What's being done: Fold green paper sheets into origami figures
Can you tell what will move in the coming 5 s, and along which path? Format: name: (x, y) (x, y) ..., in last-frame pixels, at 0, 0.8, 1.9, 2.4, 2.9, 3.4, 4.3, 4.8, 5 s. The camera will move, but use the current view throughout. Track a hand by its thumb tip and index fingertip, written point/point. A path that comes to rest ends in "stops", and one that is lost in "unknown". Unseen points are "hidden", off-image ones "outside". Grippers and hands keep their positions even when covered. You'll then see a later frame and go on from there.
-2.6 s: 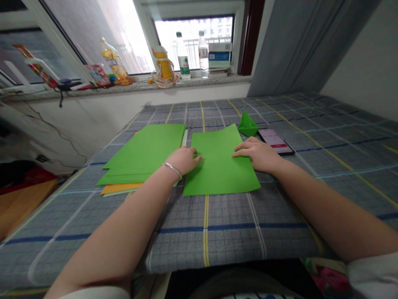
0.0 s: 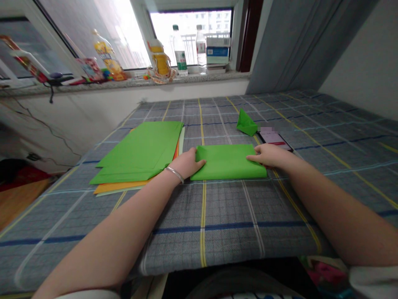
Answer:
left hand: (204, 161)/(196, 152) (202, 156)/(200, 144) (198, 144)/(195, 141) (196, 141)/(196, 136) (197, 141)/(196, 138) (199, 143)/(197, 140) (202, 150)/(202, 148) stops
right hand: (247, 159)/(256, 161) (246, 154)/(246, 140) (244, 146)/(246, 141) (247, 141)/(246, 137) (248, 139)/(247, 135) (248, 139)/(248, 137) (244, 144)/(241, 144) stops

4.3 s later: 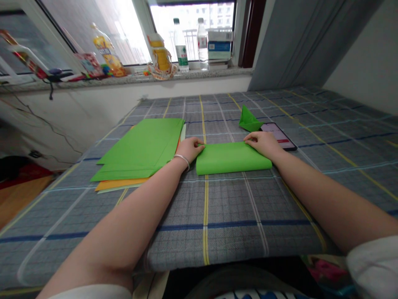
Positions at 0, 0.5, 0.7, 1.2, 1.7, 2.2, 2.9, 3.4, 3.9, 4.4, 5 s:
left hand: (203, 147)/(203, 146) (203, 148)/(203, 147) (203, 147)/(202, 146) (209, 149)/(220, 148) (226, 152)/(226, 146) (227, 155)/(231, 146) (227, 156)/(232, 147) (226, 156)/(231, 147) (226, 161)/(232, 152) (231, 167)/(230, 157) (228, 183)/(230, 157)
right hand: (246, 142)/(244, 142) (247, 142)/(244, 142) (247, 141)/(244, 142) (247, 141)/(244, 142) (247, 141)/(244, 142) (247, 141)/(243, 142) (244, 141)/(241, 139) (231, 166)/(224, 144) (231, 165)/(225, 147) (230, 172)/(225, 147) (235, 181)/(227, 148)

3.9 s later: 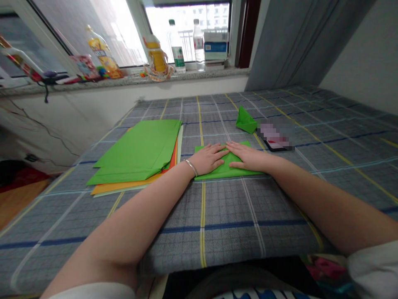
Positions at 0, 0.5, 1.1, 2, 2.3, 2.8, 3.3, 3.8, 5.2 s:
green paper sheet: (228, 160) (228, 161) (228, 162) (228, 162) (228, 162) (228, 162) (228, 159) (227, 151) (224, 149)
left hand: (223, 161)/(229, 152) (228, 168)/(227, 158) (226, 184)/(228, 158) (198, 187)/(210, 154) (198, 188)/(209, 154) (217, 185)/(211, 153) (231, 178)/(228, 175) (229, 165)/(228, 164) (224, 162)/(222, 161)
right hand: (228, 166)/(223, 148) (227, 173)/(222, 148) (232, 182)/(224, 148) (256, 178)/(241, 152) (262, 177)/(246, 151) (248, 179)/(237, 152) (241, 180)/(233, 163) (233, 167)/(234, 165) (233, 160)/(234, 162)

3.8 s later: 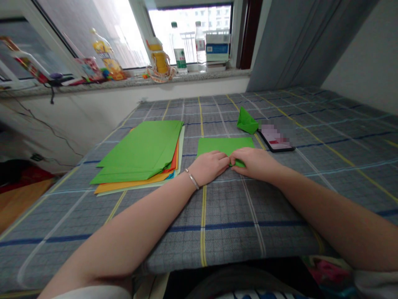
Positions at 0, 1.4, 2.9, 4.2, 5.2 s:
green paper sheet: (228, 152) (225, 150) (221, 146) (230, 147) (232, 148)
left hand: (230, 166)/(229, 165) (225, 163)/(223, 162) (217, 158)/(219, 157) (205, 155)/(206, 154) (219, 166)/(225, 159)
right hand: (234, 167)/(234, 166) (234, 160)/(235, 162) (233, 155)/(234, 157) (240, 159)/(239, 160) (239, 160)/(237, 160)

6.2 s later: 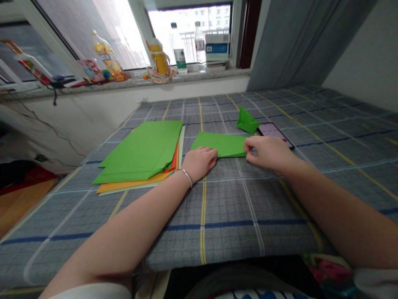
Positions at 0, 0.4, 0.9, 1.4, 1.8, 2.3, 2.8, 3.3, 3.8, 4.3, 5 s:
green paper sheet: (223, 145) (222, 145) (226, 148) (228, 149) (227, 155) (230, 156) (235, 155) (237, 151) (236, 154) (236, 158) (235, 158)
left hand: (215, 157)/(213, 160) (214, 157)/(214, 157) (213, 157)/(215, 155) (206, 155)/(206, 154) (206, 154)/(205, 140) (211, 149)/(209, 136) (221, 150)/(225, 142) (224, 158)/(231, 153) (221, 149)/(227, 147) (224, 151)/(233, 145) (224, 151)/(233, 148)
right hand: (250, 153)/(250, 153) (247, 160)/(234, 147) (249, 161)/(241, 160) (249, 167)/(238, 162) (249, 167)/(241, 166) (237, 164)/(240, 162) (236, 154)/(239, 151) (241, 143)/(243, 144) (239, 146)/(240, 140) (235, 148)/(234, 145) (232, 148)/(235, 148)

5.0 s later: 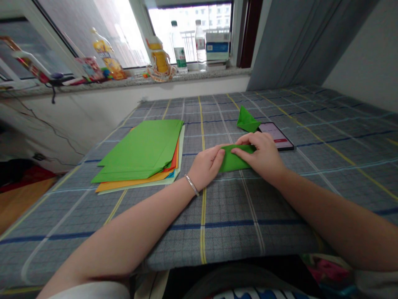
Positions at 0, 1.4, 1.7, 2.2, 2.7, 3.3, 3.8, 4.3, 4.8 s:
green paper sheet: (236, 158) (227, 149) (227, 150) (228, 153) (229, 158) (228, 159) stops
left hand: (225, 151)/(234, 147) (202, 135)/(208, 145) (203, 136)/(210, 140) (207, 140)/(209, 139) (206, 150)/(208, 152) (206, 153)/(210, 150) (216, 157)/(225, 154) (215, 155)/(225, 157) (219, 156)/(225, 156)
right hand: (233, 148)/(236, 147) (242, 139)/(239, 131) (245, 136)/(242, 133) (244, 138)/(241, 137) (241, 146)/(238, 147) (241, 149)/(238, 150) (240, 149)/(237, 149) (239, 151)/(229, 153) (227, 154)/(228, 153)

